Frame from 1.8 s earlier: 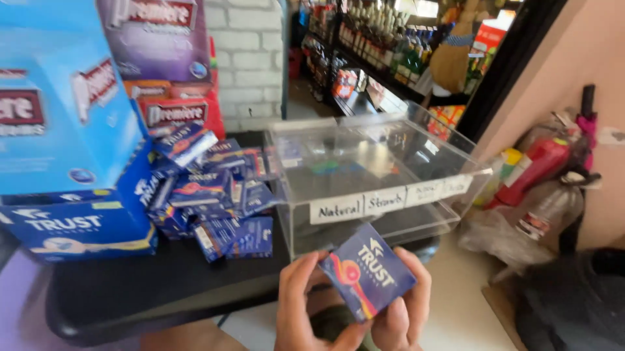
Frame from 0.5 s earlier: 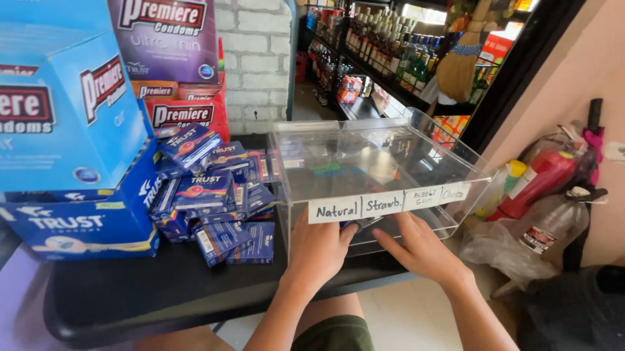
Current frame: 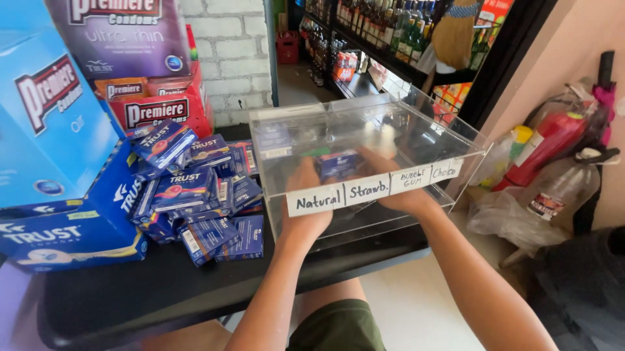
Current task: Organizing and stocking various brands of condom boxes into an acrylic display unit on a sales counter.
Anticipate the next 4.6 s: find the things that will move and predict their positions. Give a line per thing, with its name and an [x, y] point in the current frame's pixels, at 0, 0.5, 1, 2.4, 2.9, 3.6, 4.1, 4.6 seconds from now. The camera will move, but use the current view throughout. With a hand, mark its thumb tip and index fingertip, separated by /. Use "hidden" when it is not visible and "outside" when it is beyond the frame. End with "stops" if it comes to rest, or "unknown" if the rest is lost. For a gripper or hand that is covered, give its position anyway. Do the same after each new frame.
blue Trust condom box with pink graphic: [339, 166] [323, 154] [314, 133] [300, 129] [307, 128] [307, 131] [307, 130] [303, 138]
left hand: [332, 180]/[317, 168] [316, 163]/[303, 147] [311, 149]/[298, 130] [313, 158]/[305, 150] [319, 161]/[307, 149] [317, 157]/[314, 156] stops
right hand: [351, 180]/[351, 152] [337, 160]/[335, 144] [324, 140]/[318, 126] [317, 142]/[320, 126] [320, 148]/[327, 140] [319, 146]/[328, 139] [325, 143]/[328, 140] [330, 149]/[333, 148]

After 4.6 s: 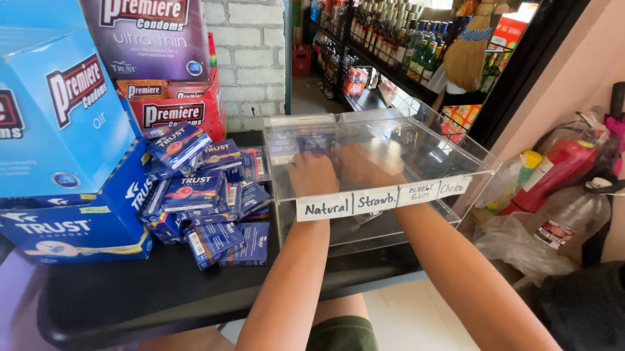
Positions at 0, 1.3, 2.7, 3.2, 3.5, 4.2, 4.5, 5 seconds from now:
blue Trust condom box with pink graphic: [194, 190] [185, 203] [368, 225] [336, 188] [318, 152] stops
left hand: [326, 172]/[320, 170] [148, 247]/[129, 216] [346, 248]/[340, 226] [327, 210]/[316, 193] [317, 177]/[297, 167] [309, 169]/[296, 155] [307, 169]/[295, 155] [311, 172]/[291, 146]
right hand: [337, 162]/[341, 161] [180, 233]/[171, 198] [372, 239]/[373, 205] [341, 195]/[341, 172] [329, 167]/[329, 140] [321, 165]/[330, 152] [324, 163]/[330, 156] [322, 162]/[332, 157]

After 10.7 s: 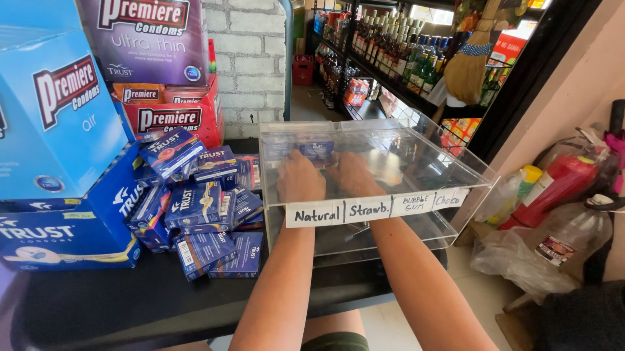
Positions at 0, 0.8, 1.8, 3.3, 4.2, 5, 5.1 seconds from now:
blue Trust condom box with pink graphic: [150, 208] [150, 208] [150, 208] [150, 208] [115, 248] [372, 291] [389, 280]
left hand: [315, 171]/[296, 159] [314, 170]/[297, 156] [319, 189]/[292, 164] [130, 255]/[99, 227] [51, 288]/[18, 274] [321, 287]/[324, 263] [341, 276]/[346, 256]
right hand: [328, 170]/[329, 163] [326, 169]/[334, 165] [333, 190]/[340, 188] [189, 244]/[203, 206] [108, 283]/[112, 225] [403, 288]/[409, 273] [419, 281]/[426, 262]

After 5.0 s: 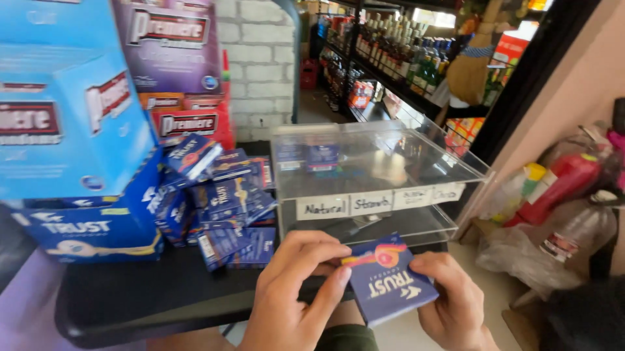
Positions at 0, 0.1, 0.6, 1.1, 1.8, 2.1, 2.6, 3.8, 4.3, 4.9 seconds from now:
blue Trust condom box with pink graphic: [388, 279] [404, 269] [384, 245] [348, 228] [334, 163] [328, 159] stops
left hand: [344, 270]/[345, 249] [362, 260]/[365, 243] [366, 249]/[361, 224] [334, 221]/[330, 211] [325, 178]/[312, 165] [323, 173]/[308, 164] [317, 172]/[311, 167] [320, 179]/[309, 170] [329, 177]/[301, 150] [330, 174]/[300, 146]
right hand: [417, 276]/[423, 260] [432, 269]/[438, 250] [407, 252]/[408, 231] [368, 219]/[372, 214] [337, 174]/[346, 159] [346, 185]/[337, 173] [333, 175]/[335, 156] [332, 175]/[337, 167] [330, 177]/[337, 168] [328, 175]/[343, 164]

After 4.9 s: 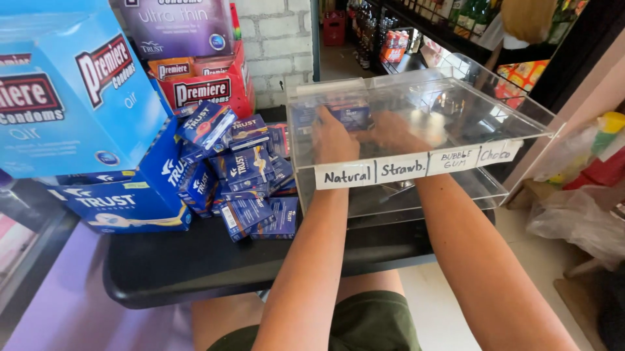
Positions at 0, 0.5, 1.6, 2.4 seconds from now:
blue Trust condom box with pink graphic: [351, 118] [352, 122] [265, 134] hidden
left hand: [353, 138]/[318, 106] [352, 142]/[319, 111] [234, 241]/[228, 195] [146, 162]/[158, 150]
right hand: [351, 138]/[368, 126] [355, 142]/[367, 130] [280, 239]/[277, 197] [164, 156]/[153, 83]

